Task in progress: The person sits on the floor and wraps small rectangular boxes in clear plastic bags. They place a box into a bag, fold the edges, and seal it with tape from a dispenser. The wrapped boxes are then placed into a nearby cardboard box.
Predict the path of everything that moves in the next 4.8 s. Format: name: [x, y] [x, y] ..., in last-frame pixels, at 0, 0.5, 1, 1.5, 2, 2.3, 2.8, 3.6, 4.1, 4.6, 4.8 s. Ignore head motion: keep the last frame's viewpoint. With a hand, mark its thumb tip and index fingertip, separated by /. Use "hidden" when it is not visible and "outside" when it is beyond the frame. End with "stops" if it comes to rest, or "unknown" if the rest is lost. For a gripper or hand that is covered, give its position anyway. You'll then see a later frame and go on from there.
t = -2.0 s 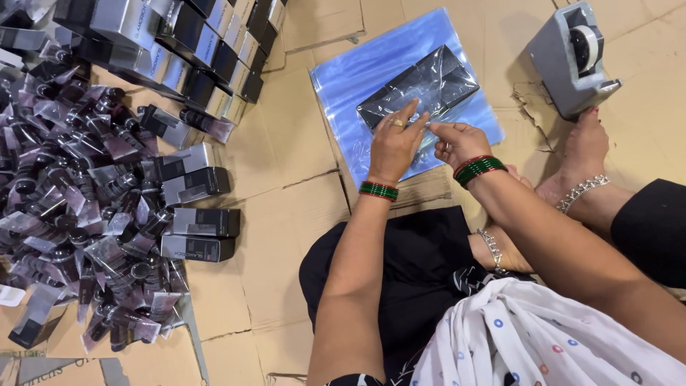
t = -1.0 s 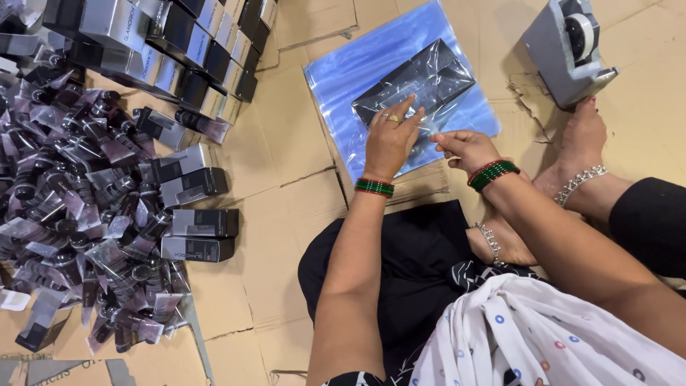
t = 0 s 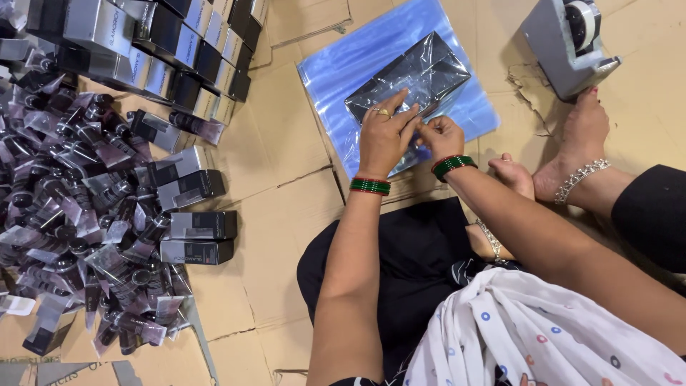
plastic-wrapped bundle of black and silver boxes: [408, 81] [410, 91] [414, 129] [438, 119] [432, 123] [432, 126] [436, 128] [433, 130] [431, 124] [422, 123] [420, 121]
left hand: [418, 119]/[417, 106] [395, 159]/[330, 86] [452, 161]/[434, 85] [369, 94]/[358, 71] [380, 77]/[389, 66] [372, 72]/[378, 67] [391, 96]/[335, 72] [411, 113]/[395, 89] [392, 105]/[391, 82] [388, 104]/[396, 77] [386, 107]/[399, 76]
right hand: [419, 123]/[426, 129] [440, 145]/[450, 146] [460, 161]/[477, 85] [451, 172]/[486, 103] [445, 179]/[479, 108] [444, 182]/[480, 109] [442, 183]/[477, 112] [438, 185]/[474, 114] [436, 178]/[472, 110] [429, 134]/[432, 91] [413, 118]/[406, 101]

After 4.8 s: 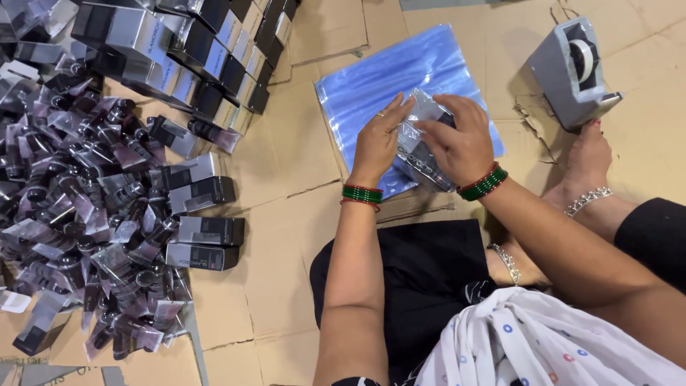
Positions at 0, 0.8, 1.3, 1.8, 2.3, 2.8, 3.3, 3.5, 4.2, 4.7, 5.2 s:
left hand: [400, 125]/[414, 97] [435, 163]/[424, 111] [454, 180]/[414, 114] unknown
right hand: [426, 136]/[421, 120] [430, 135]/[431, 125] [565, 76]/[568, 70] [587, 84]/[599, 88] [573, 91]/[585, 92] [597, 86]/[606, 71] [621, 122]/[624, 117] [625, 107]/[621, 119] [596, 118]/[606, 119] [600, 121]/[610, 124] [601, 115]/[607, 130]

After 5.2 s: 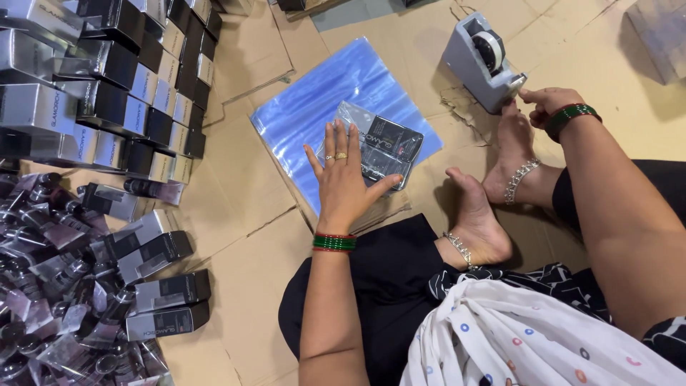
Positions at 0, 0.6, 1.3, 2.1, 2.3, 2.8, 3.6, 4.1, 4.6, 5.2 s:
plastic-wrapped bundle of black and silver boxes: [376, 146] [376, 139] [364, 144] [372, 142] [369, 140] [375, 139] [375, 139] [374, 140] [388, 143] [394, 147]
left hand: [400, 179]/[350, 126] [401, 177]/[346, 120] [406, 178]/[322, 116] [407, 175]/[340, 112] [406, 176]/[341, 114] [404, 175]/[340, 123] [403, 175]/[339, 122] [399, 174]/[339, 127] [332, 144]/[339, 133] [347, 170]/[341, 124]
right hand: [520, 91]/[529, 103] [536, 100]/[560, 87] [353, 116]/[358, 123] [363, 127]/[371, 130] [361, 129]/[373, 132] [372, 129]/[373, 130] [388, 141]/[397, 112] [393, 150]/[412, 122] [429, 145]/[401, 181] [416, 178]/[433, 104]

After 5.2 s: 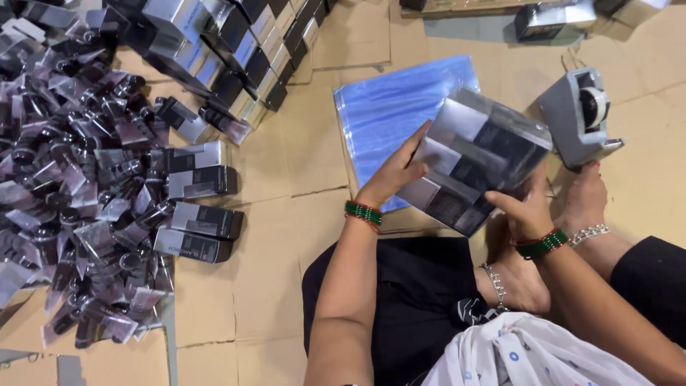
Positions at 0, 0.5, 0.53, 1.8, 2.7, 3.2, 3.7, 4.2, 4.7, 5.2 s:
plastic-wrapped bundle of black and silver boxes: [475, 161] [469, 175] [472, 176] [462, 183] [442, 169] [433, 168] [440, 169] stops
left hand: [426, 166]/[427, 124] [410, 134]/[424, 129] [413, 137]/[424, 130] [431, 146]/[434, 132] [414, 138]/[421, 121] [425, 157]/[420, 129] [441, 168]/[426, 139] [442, 166]/[426, 139] [441, 164]/[427, 129] [420, 147]/[418, 123]
right hand: [486, 197]/[527, 134] [464, 222]/[548, 172] [466, 221]/[550, 171] [447, 225]/[483, 177] [433, 212]/[453, 160] [434, 213]/[452, 159] [564, 122]/[605, 99] [582, 125]/[609, 114] [617, 139]/[635, 129] [609, 156]/[610, 155]

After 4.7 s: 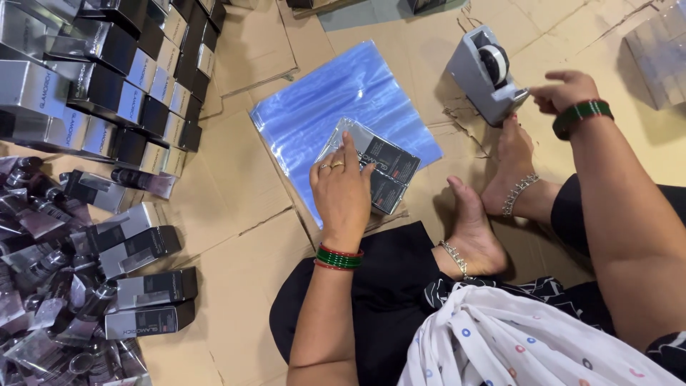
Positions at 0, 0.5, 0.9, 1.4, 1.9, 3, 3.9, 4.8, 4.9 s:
plastic-wrapped bundle of black and silver boxes: [372, 165] [372, 167] [375, 168] [375, 161] [370, 161] [369, 156] [371, 150] [397, 149] [396, 148]
left hand: [370, 166]/[346, 135] [345, 153]/[336, 131] [350, 151]/[344, 133] [350, 148]/[326, 132] [351, 153]/[308, 119] [341, 157]/[331, 136] [300, 144]/[299, 125] [345, 147]/[349, 127] [343, 147]/[352, 126]
right hand: [534, 89]/[548, 75] [531, 107]/[532, 105] [529, 108]/[537, 102] [519, 97]/[524, 99] [337, 138]/[340, 142] [344, 144]/[372, 151] [411, 213]/[421, 158] [442, 136]/[420, 131] [444, 135]/[419, 131]

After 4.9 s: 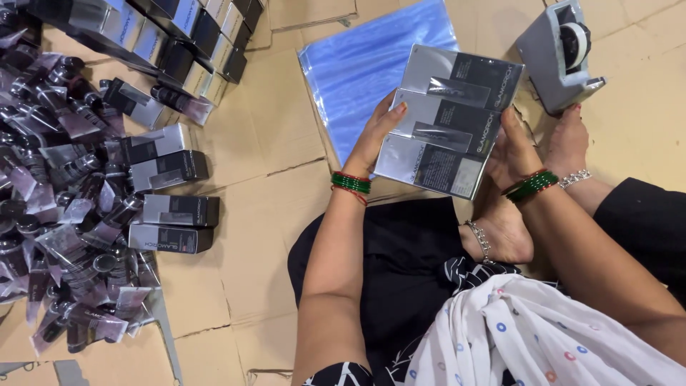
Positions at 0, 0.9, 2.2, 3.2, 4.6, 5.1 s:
plastic-wrapped bundle of black and silver boxes: [450, 121] [453, 115] [462, 120] [479, 126] hidden outside
left hand: [402, 106]/[410, 89] [404, 108]/[399, 92] [392, 107]/[405, 85] [378, 117]/[397, 101] [515, 201]/[495, 136] [483, 172]/[444, 124]
right hand: [513, 112]/[480, 107] [492, 126]/[479, 111] [501, 116]/[482, 113] [532, 124]/[501, 128] unknown

